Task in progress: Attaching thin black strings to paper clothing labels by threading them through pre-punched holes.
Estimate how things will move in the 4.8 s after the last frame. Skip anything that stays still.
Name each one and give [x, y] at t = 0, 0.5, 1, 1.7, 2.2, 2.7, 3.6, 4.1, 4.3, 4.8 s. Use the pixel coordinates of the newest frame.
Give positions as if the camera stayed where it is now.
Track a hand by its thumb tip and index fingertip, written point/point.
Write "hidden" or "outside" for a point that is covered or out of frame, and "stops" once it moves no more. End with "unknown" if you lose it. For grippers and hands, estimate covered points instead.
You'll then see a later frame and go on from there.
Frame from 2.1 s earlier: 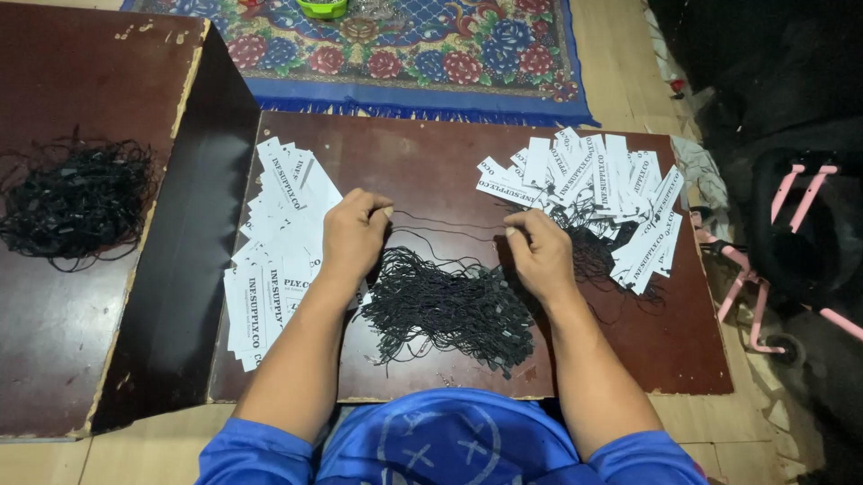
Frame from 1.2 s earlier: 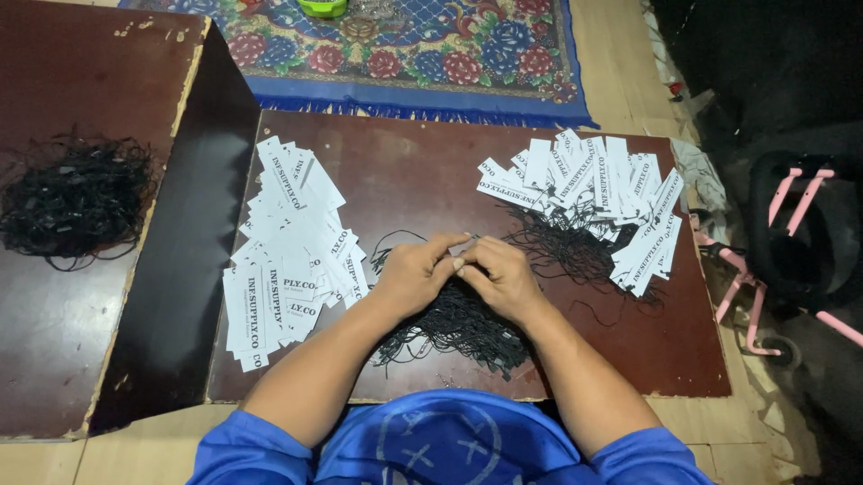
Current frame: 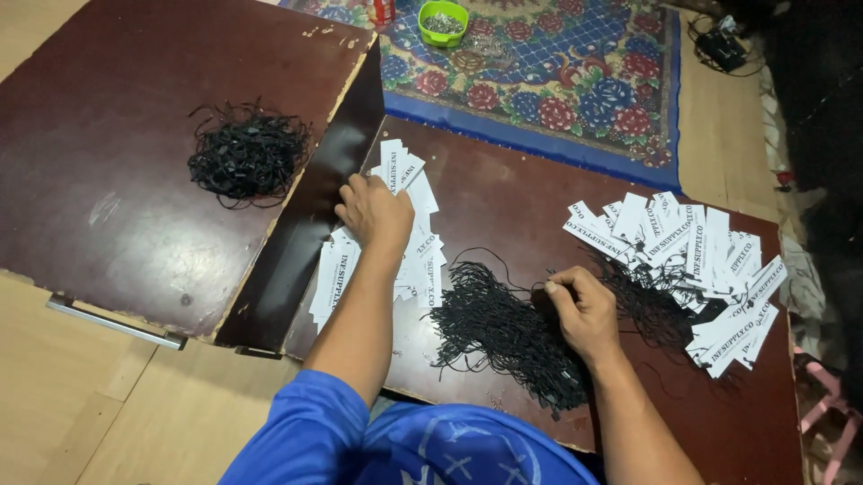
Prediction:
white printed paper label: [392, 170] [420, 160] [459, 194] [506, 223] [509, 222] [538, 265] [542, 291] [542, 293] stops
left hand: [398, 194]/[380, 191] [407, 183]/[401, 188] [453, 215]/[444, 209] [489, 220]/[501, 198] [491, 224]/[501, 198] [527, 271]/[543, 235] [531, 288]/[552, 267] [539, 293]/[553, 268] [538, 295]/[552, 269] [539, 295]/[550, 274]

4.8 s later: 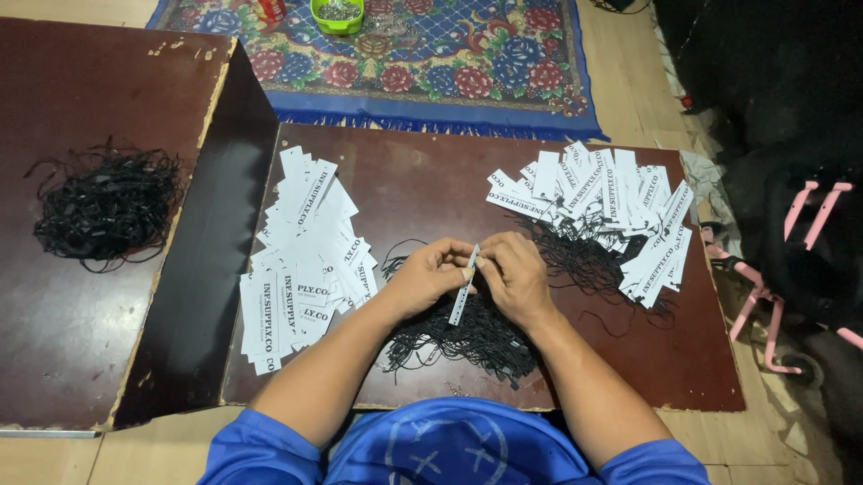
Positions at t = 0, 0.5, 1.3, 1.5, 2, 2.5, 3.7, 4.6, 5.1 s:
white printed paper label: [464, 284] [460, 289] [451, 297] [453, 298] [459, 299] stops
left hand: [473, 276]/[480, 252] [465, 258]/[475, 254] [466, 261]/[464, 264] stops

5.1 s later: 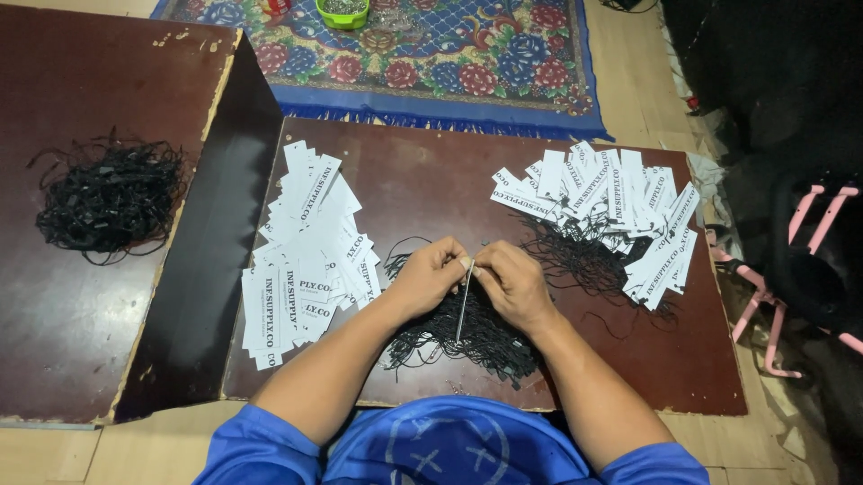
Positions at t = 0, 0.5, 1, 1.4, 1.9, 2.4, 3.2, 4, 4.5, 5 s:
white printed paper label: [464, 299] [464, 299] [462, 302] [464, 305] [462, 303] [461, 304] [461, 304] [454, 291] [464, 252] [523, 207]
left hand: [466, 262]/[467, 267] [465, 263]/[467, 268] [466, 260]/[467, 269] [466, 257]/[467, 270] [467, 259]/[466, 269] [467, 259]/[467, 270] [465, 261]/[466, 269] [453, 250]/[456, 254] [425, 221]/[424, 224] [410, 212]/[407, 215]
right hand: [473, 265]/[473, 269] [474, 265]/[473, 267] [474, 267]/[464, 260] [475, 271]/[462, 262] [473, 272]/[460, 261] [470, 274]/[460, 262] [471, 271]/[467, 266] [482, 267]/[478, 266] [493, 257]/[491, 259] [528, 231]/[527, 235]

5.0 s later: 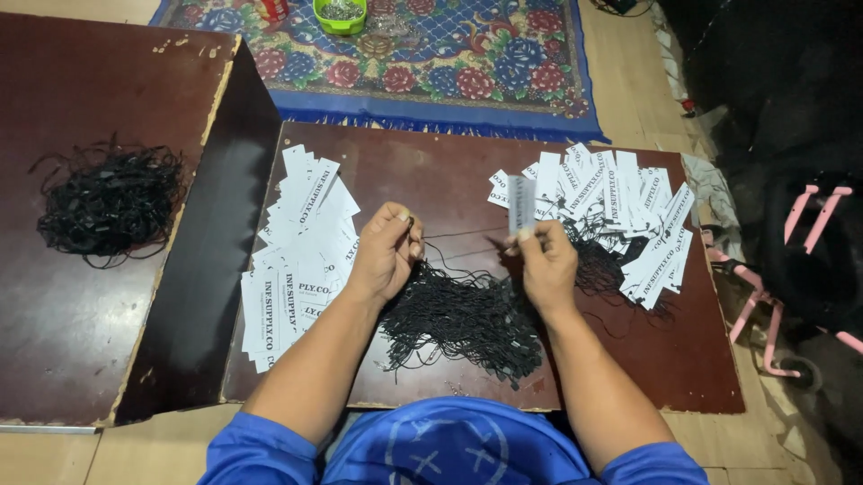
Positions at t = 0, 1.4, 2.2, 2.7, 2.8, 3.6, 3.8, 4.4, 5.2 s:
thin black string loop: hidden hidden hidden hidden hidden hidden hidden [511, 280] [493, 274]
left hand: [408, 214]/[405, 217] [446, 248]/[449, 243] [462, 268]/[465, 258] [462, 266]/[465, 255] [462, 267]/[467, 255] [466, 270]/[475, 255] [465, 268]/[474, 256] [467, 271]/[475, 260] [476, 285]/[481, 282]
right hand: [525, 232]/[524, 236] [511, 248]/[508, 246] [510, 281]/[513, 273] [515, 265]/[520, 263] [516, 259]/[514, 253] [508, 265]/[506, 265] [509, 264]/[507, 267] [508, 264]/[505, 263] [505, 265]/[504, 249]

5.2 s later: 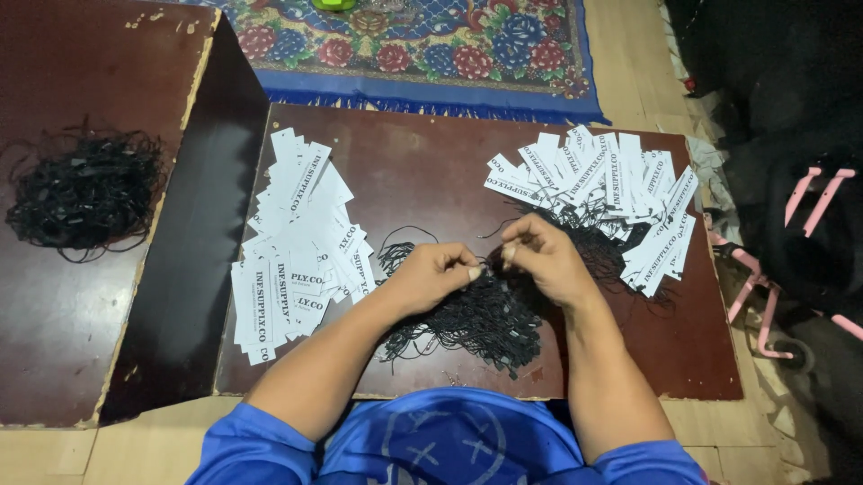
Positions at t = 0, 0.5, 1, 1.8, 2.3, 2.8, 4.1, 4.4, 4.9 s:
thin black string loop: [491, 261] [473, 263] [475, 249] stops
white printed paper label: [309, 178] [309, 178] [309, 178] [309, 178] [309, 178] [309, 178] [295, 162] [291, 156] [337, 188]
left hand: [474, 274]/[479, 270] [466, 266]/[475, 258] [454, 245]/[455, 243] [460, 258]/[476, 236] [462, 257]/[475, 234] [319, 184]/[288, 168] [295, 184]/[289, 188] [289, 172]/[288, 179] [347, 201]/[344, 176]
right hand: [504, 252]/[503, 236] [474, 275]/[468, 258] [503, 254]/[506, 265] [466, 262]/[466, 262] [472, 257]/[472, 261] [479, 249]/[478, 253] stops

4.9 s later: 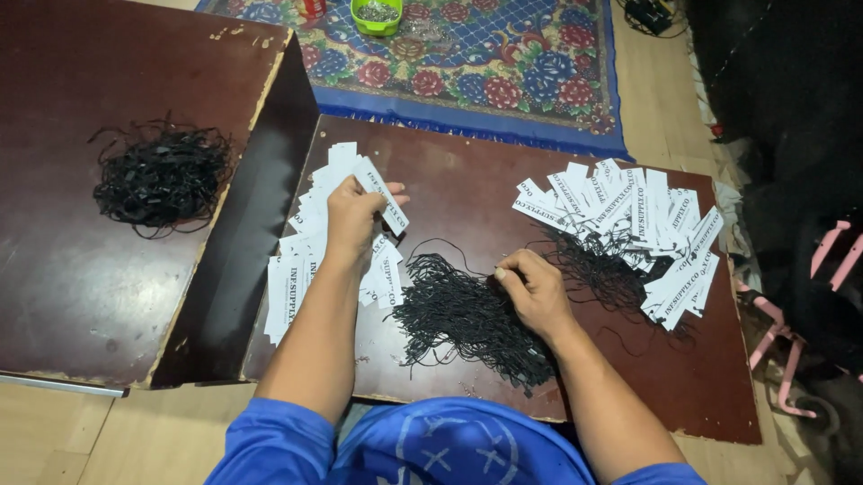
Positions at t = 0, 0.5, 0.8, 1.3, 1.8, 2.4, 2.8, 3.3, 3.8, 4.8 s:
thin black string loop: [495, 272] [493, 272] [499, 264] [507, 261] hidden hidden hidden hidden hidden [462, 238]
white printed paper label: [380, 195] [437, 225] [470, 256] [489, 281] [491, 289] [480, 302] [478, 302] [476, 301] [466, 302] [469, 257]
left hand: [384, 210]/[383, 186] [442, 217]/[438, 183] [477, 251]/[481, 227] [494, 281]/[504, 254] [492, 274]/[502, 259] [493, 270]/[490, 270] [488, 266]/[492, 270] [486, 269]/[489, 272] [486, 268]/[487, 276] [412, 200]/[413, 205]

